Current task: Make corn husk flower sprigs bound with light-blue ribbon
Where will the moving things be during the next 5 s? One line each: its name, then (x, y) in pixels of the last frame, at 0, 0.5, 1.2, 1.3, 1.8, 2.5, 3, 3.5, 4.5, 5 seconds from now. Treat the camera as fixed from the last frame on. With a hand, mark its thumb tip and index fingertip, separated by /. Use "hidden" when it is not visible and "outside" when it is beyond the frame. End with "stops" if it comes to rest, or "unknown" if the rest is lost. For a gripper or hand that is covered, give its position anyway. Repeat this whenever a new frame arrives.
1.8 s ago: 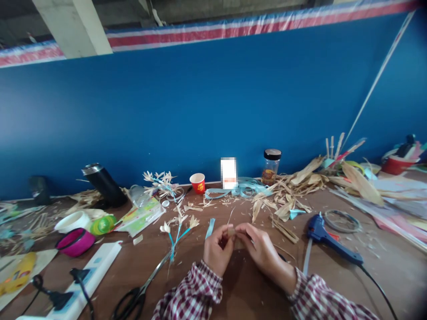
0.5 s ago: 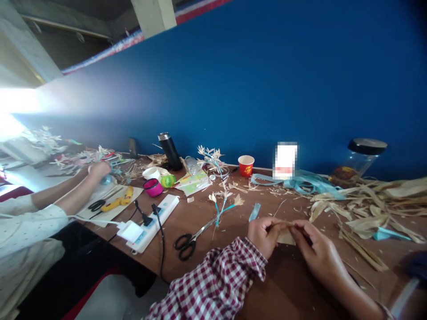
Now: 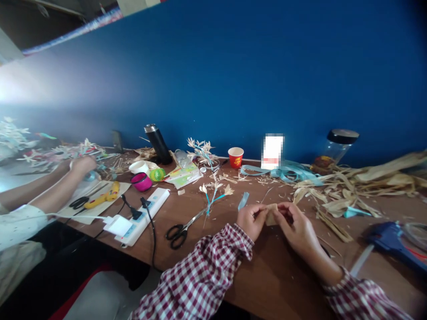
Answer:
tan corn husk piece: (271, 215) (273, 212) (268, 212) (269, 213) (275, 213) (264, 210) (273, 213) (273, 227) (275, 229) (279, 214)
left hand: (268, 208)/(273, 213) (265, 208)/(269, 208) (260, 203)/(258, 203) (260, 204)/(258, 200) (273, 212)/(264, 198) (257, 201)/(260, 205) (260, 209)/(268, 206) (276, 226)/(269, 212) (269, 229)/(271, 219) (274, 216)/(275, 206)
right hand: (277, 210)/(276, 209) (284, 208)/(280, 209) (281, 211)/(277, 211) (283, 211)/(279, 207) (281, 213)/(277, 215) (276, 214)/(272, 211) (286, 212)/(283, 209) (285, 227)/(277, 223) (285, 224)/(281, 218) (292, 209)/(288, 206)

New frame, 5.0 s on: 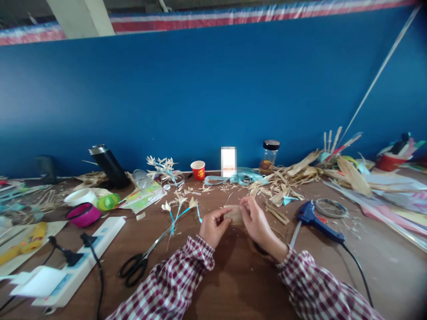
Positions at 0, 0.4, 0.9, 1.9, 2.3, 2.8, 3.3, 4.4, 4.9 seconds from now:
tan corn husk piece: (234, 215) (229, 212) (227, 212) (227, 212) (228, 213) (228, 216) (228, 230) (239, 231) (221, 209)
left hand: (230, 218)/(231, 209) (227, 216)/(225, 206) (231, 224)/(226, 207) (227, 218)/(225, 214) (225, 216)/(226, 220) (228, 220)/(227, 216) (228, 221)/(230, 218) (235, 234)/(240, 223) (220, 213)/(219, 206)
right hand: (243, 207)/(239, 206) (241, 216)/(229, 212) (237, 217)/(229, 214) (235, 215)/(230, 212) (234, 213)/(233, 220) (234, 211)/(231, 213) (235, 223)/(230, 213) (238, 211)/(236, 208) (236, 214)/(233, 207)

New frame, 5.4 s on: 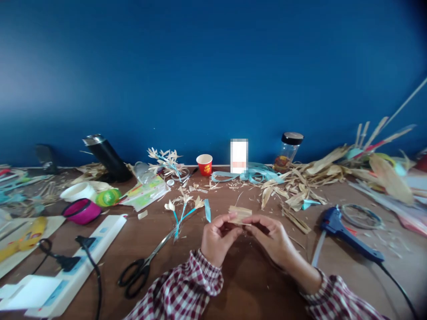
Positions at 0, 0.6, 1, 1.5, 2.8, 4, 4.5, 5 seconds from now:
tan corn husk piece: (240, 215) (240, 218) (241, 218) (241, 219) (241, 222) (238, 229) (248, 241) (239, 226)
black-handled scissors: (290, 252) (290, 252) (290, 252) (290, 252) (290, 252) (290, 252) (290, 252) (274, 242)
left hand: (242, 228)/(238, 216) (238, 223)/(237, 224) (240, 223)/(236, 224) (241, 224)/(235, 226) (246, 229)/(235, 211) (247, 235)/(242, 224) (258, 252)/(251, 249) (245, 232)/(237, 240)
right hand: (248, 227)/(243, 224) (247, 222)/(246, 225) (247, 222)/(248, 224) (247, 223)/(251, 225) (249, 224)/(258, 221) (250, 229)/(255, 222) (270, 234)/(270, 222) (285, 257)/(288, 253)

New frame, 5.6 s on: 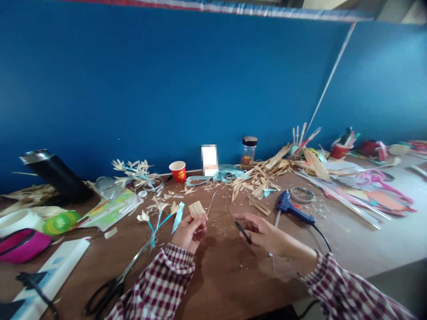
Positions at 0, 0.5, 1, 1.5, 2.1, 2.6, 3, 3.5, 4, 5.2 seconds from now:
black-handled scissors: (242, 230) (221, 239) (218, 243) (221, 242) (224, 237) (225, 236) (225, 234) (225, 234) (230, 228) (229, 232)
left hand: (206, 214)/(202, 214) (196, 210)/(194, 214) (194, 213)/(196, 214) (196, 212)/(198, 216) (197, 211)/(197, 216) (200, 213)/(200, 217) (200, 213)/(200, 216) (200, 212)/(199, 217) (200, 210)/(198, 215) (210, 215)/(206, 221)
right hand: (241, 234)/(233, 220) (229, 241)/(218, 248) (231, 245)/(216, 256) (235, 238)/(219, 252) (239, 237)/(221, 250) (236, 235)/(223, 244) (231, 235)/(223, 244) (231, 234)/(224, 244) (239, 239)/(238, 238) (228, 207)/(227, 213)

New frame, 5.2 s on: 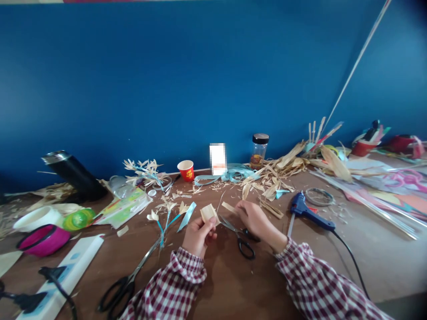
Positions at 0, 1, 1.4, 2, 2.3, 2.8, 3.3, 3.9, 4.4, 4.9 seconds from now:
tan corn husk piece: (209, 214) (219, 223) (222, 212) (220, 218) stops
left hand: (219, 217)/(215, 223) (223, 225)/(223, 228) (219, 219)/(216, 210) (222, 222)/(217, 215) (223, 224)/(219, 220) (219, 219)/(217, 220) (221, 220)/(215, 222) (221, 219)/(211, 217) (217, 215)/(214, 212) (222, 219)/(214, 213)
right hand: (237, 208)/(236, 215) (226, 225)/(223, 221) (229, 215)/(229, 217) (226, 218)/(225, 219) (226, 220)/(226, 221) (226, 215)/(228, 219) (226, 216)/(231, 218) (226, 215)/(232, 218) (228, 214)/(237, 212) (227, 215)/(236, 212)

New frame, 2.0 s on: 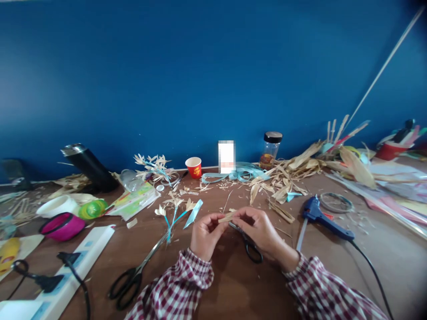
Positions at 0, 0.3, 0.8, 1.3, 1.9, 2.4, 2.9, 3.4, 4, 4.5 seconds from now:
tan corn husk piece: (227, 218) (228, 216) (228, 216) (228, 216) (229, 217) (230, 218) (230, 217) (229, 218) (230, 223) (230, 227)
left hand: (229, 222)/(224, 214) (230, 225)/(226, 220) (226, 219)/(223, 220) (228, 221)/(222, 221) (229, 219)/(218, 217) (225, 216)/(221, 211) (229, 219)/(220, 212) (229, 220)/(221, 211) (233, 228)/(226, 215) (236, 234)/(232, 234)
right hand: (233, 219)/(233, 220) (233, 221)/(233, 221) (233, 216)/(235, 220) (234, 216)/(239, 219) (234, 215)/(239, 219) (236, 215)/(245, 213) (235, 215)/(244, 213) (235, 216)/(243, 214) (234, 217)/(241, 211) (235, 217)/(237, 210)

